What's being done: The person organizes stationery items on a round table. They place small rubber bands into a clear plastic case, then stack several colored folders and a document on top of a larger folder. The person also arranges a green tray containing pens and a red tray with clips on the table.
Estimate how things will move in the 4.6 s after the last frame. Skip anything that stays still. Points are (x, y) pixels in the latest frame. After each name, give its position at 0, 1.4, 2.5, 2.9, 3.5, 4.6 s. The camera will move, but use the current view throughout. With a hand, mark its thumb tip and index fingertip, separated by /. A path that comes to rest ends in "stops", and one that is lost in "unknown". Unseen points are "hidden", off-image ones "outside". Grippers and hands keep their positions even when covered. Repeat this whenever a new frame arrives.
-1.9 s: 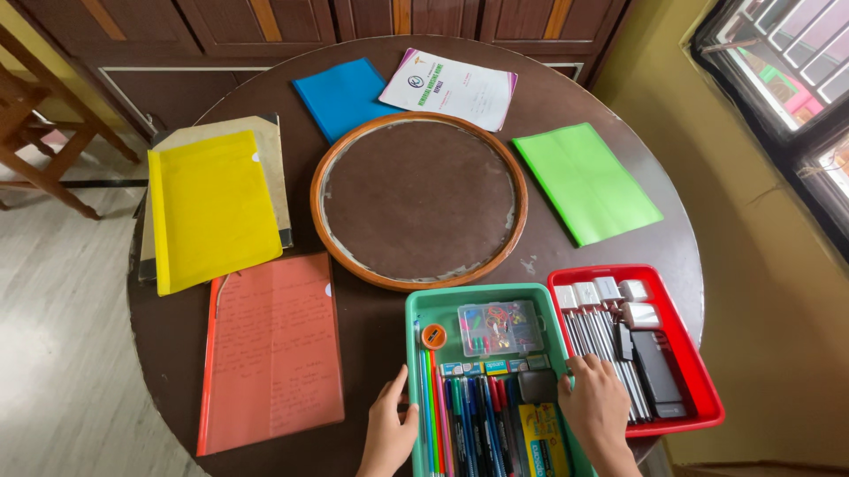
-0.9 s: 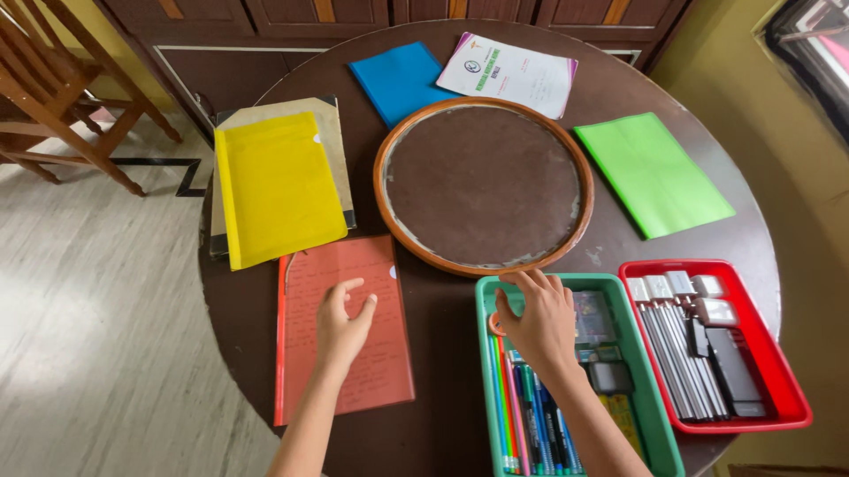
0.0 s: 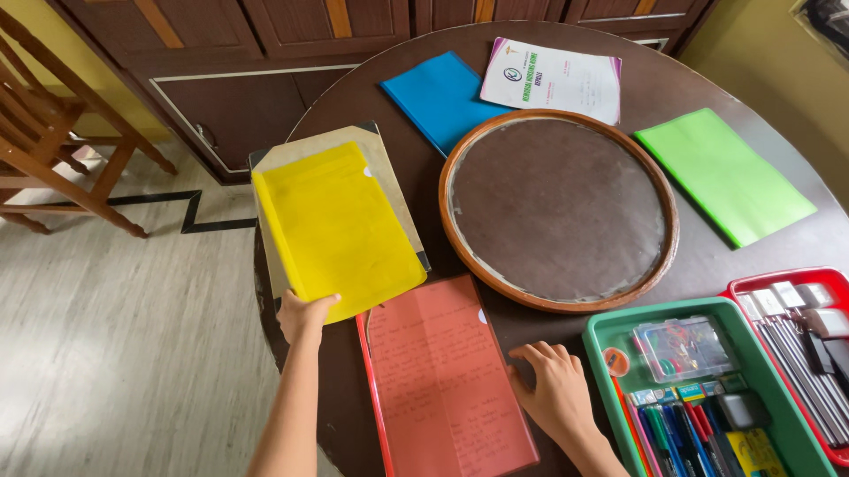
yellow plastic folder: (337, 232) (500, 338) (493, 337) (525, 335) (694, 297) (502, 309)
beige cardboard file with black corners: (386, 179) (329, 215) (327, 209) (326, 213) (470, 267) (494, 309)
left hand: (333, 294)/(300, 296) (321, 300)/(277, 309) (300, 278)/(288, 270) (291, 281)/(276, 264) (421, 352)/(412, 331) (438, 395)/(425, 370)
right hand: (512, 369)/(513, 355) (562, 369)/(570, 346) (534, 366)/(569, 354) (591, 370)/(596, 349) (804, 351)/(804, 323) (547, 322)/(577, 286)

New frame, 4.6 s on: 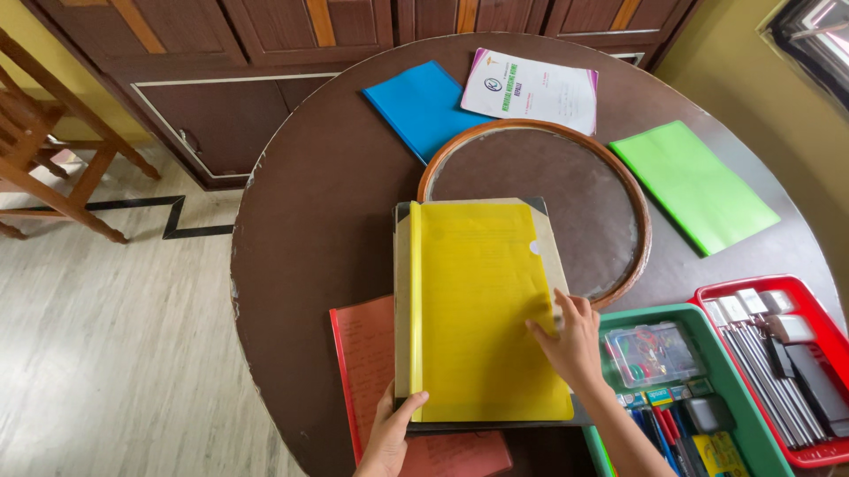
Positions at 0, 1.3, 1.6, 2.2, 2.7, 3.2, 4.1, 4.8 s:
yellow plastic folder: (486, 309) (438, 246) stops
beige cardboard file with black corners: (478, 307) (395, 264) stops
red plastic folder: (369, 371) (370, 395) (253, 316) (509, 290) (504, 321) (485, 329) (470, 329) (470, 329)
left hand: (424, 393)/(411, 369) (327, 393)/(316, 386) (222, 352)/(214, 331) (431, 308)/(424, 287) (439, 347)/(396, 311) (422, 357)/(402, 348) (415, 351)/(375, 330) (394, 191)/(393, 173)
right hand: (528, 321)/(556, 286) (494, 424)/(451, 375) (494, 422)/(451, 376) (492, 422)/(478, 392) (485, 426)/(478, 407) (488, 463)/(497, 432) (526, 376)/(540, 333) (467, 225)/(477, 199)

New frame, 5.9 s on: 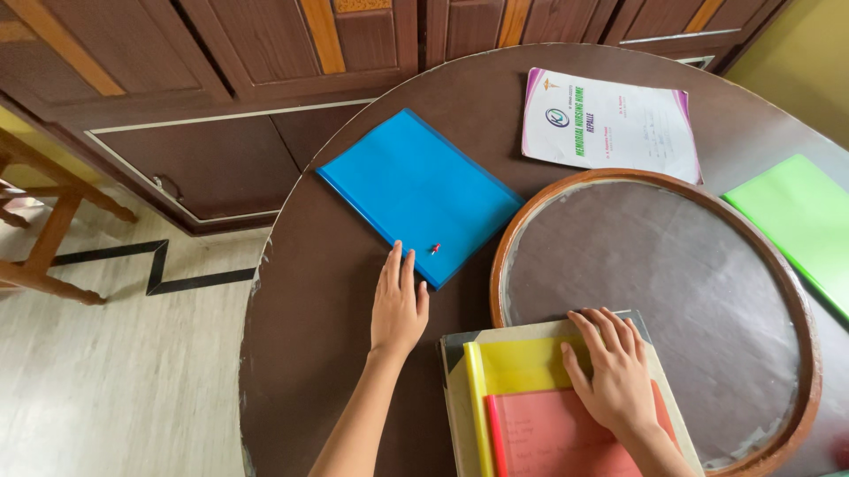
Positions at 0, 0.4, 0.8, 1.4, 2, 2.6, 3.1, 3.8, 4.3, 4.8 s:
small red push pin: (435, 249) (435, 249) (455, 249) (469, 247) (590, 358) hidden hidden hidden hidden hidden
left hand: (421, 282)/(409, 252) (425, 286)/(416, 263) (454, 255)/(449, 238) (474, 247)/(468, 248) (580, 361)/(579, 357) outside outside outside outside outside
right hand: (566, 347)/(576, 311) (568, 346)/(576, 310) (568, 346)/(576, 310) (566, 341)/(576, 305) (615, 398)/(622, 353) outside outside outside outside outside

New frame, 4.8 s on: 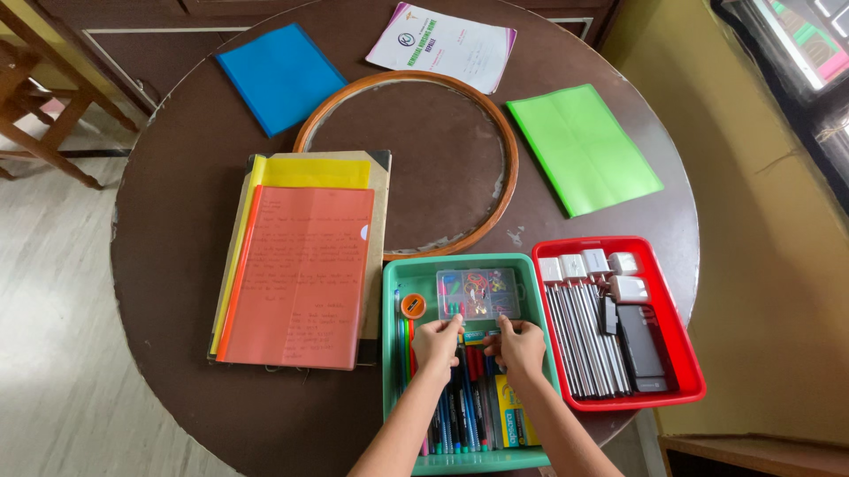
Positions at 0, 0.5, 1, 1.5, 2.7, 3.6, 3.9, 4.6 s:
clear plastic compartment case: (478, 294) (474, 290) (472, 279) (472, 279) (461, 286) (474, 290) (465, 273) (399, 258)
left hand: (460, 314)/(461, 331) (436, 289)/(445, 290) (464, 278)/(461, 265) (460, 270)/(455, 250) (436, 287)/(423, 277) (435, 279)/(433, 284) (429, 261)/(422, 265) (374, 222)/(402, 188)
right hand: (502, 316)/(499, 327) (523, 293)/(509, 290) (470, 298)/(468, 277) (485, 285)/(488, 278) (518, 281)/(525, 257) (509, 330)/(495, 265) (502, 326)/(490, 252) (502, 291)/(507, 214)

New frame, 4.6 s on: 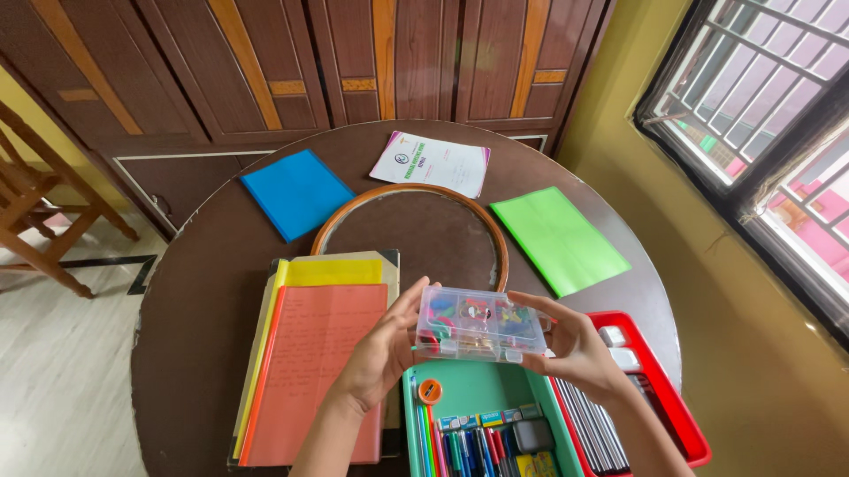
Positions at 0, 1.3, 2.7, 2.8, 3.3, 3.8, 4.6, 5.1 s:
clear plastic compartment case: (480, 325) (477, 337) (485, 326) (484, 326) (482, 323) (485, 324) (493, 317) (499, 316)
left hand: (410, 310)/(425, 281) (446, 358)/(449, 312) (454, 371)/(435, 321) (455, 375)/(436, 325) (453, 373)/(434, 298) (450, 378)/(444, 300) (455, 369)/(430, 261) (463, 372)/(438, 263)
right hand: (520, 361)/(512, 297) (517, 354)/(510, 309) (525, 363)/(524, 324) (527, 364)/(525, 325) (525, 362)/(522, 325) (560, 317)/(547, 271) (540, 313)/(537, 283) (548, 317)/(545, 283)

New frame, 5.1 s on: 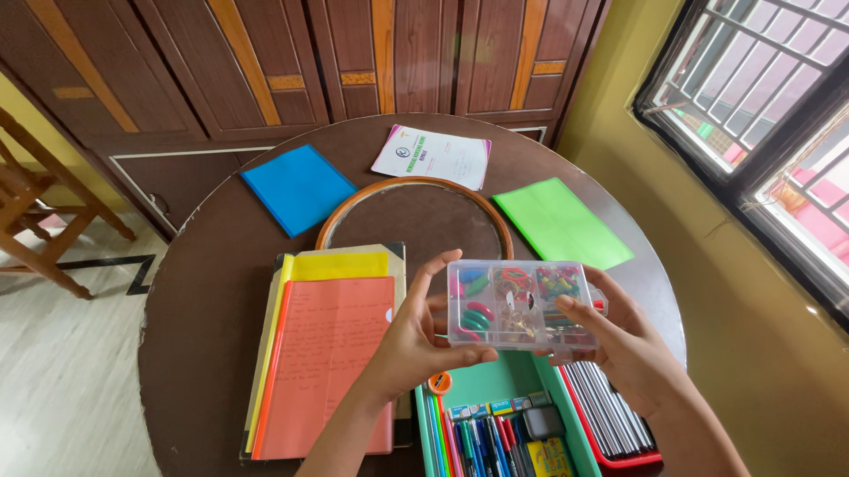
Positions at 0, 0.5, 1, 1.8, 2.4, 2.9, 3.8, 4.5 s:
clear plastic compartment case: (520, 306) (518, 311) (509, 311) (489, 378) (500, 379) stops
left hand: (488, 362)/(456, 254) (480, 364)/(455, 257) (494, 349)/(452, 279) (484, 408)/(449, 373) (486, 406)/(462, 366) (412, 346)/(406, 329) (482, 288)/(470, 272) (533, 265)/(520, 262)
right hand: (568, 305)/(561, 272) (552, 366)/(568, 265) (550, 353)/(556, 294) (526, 399)/(527, 375) (533, 389)/(532, 374) (491, 336)/(494, 325) (549, 264)/(551, 257) (547, 269)/(556, 264)

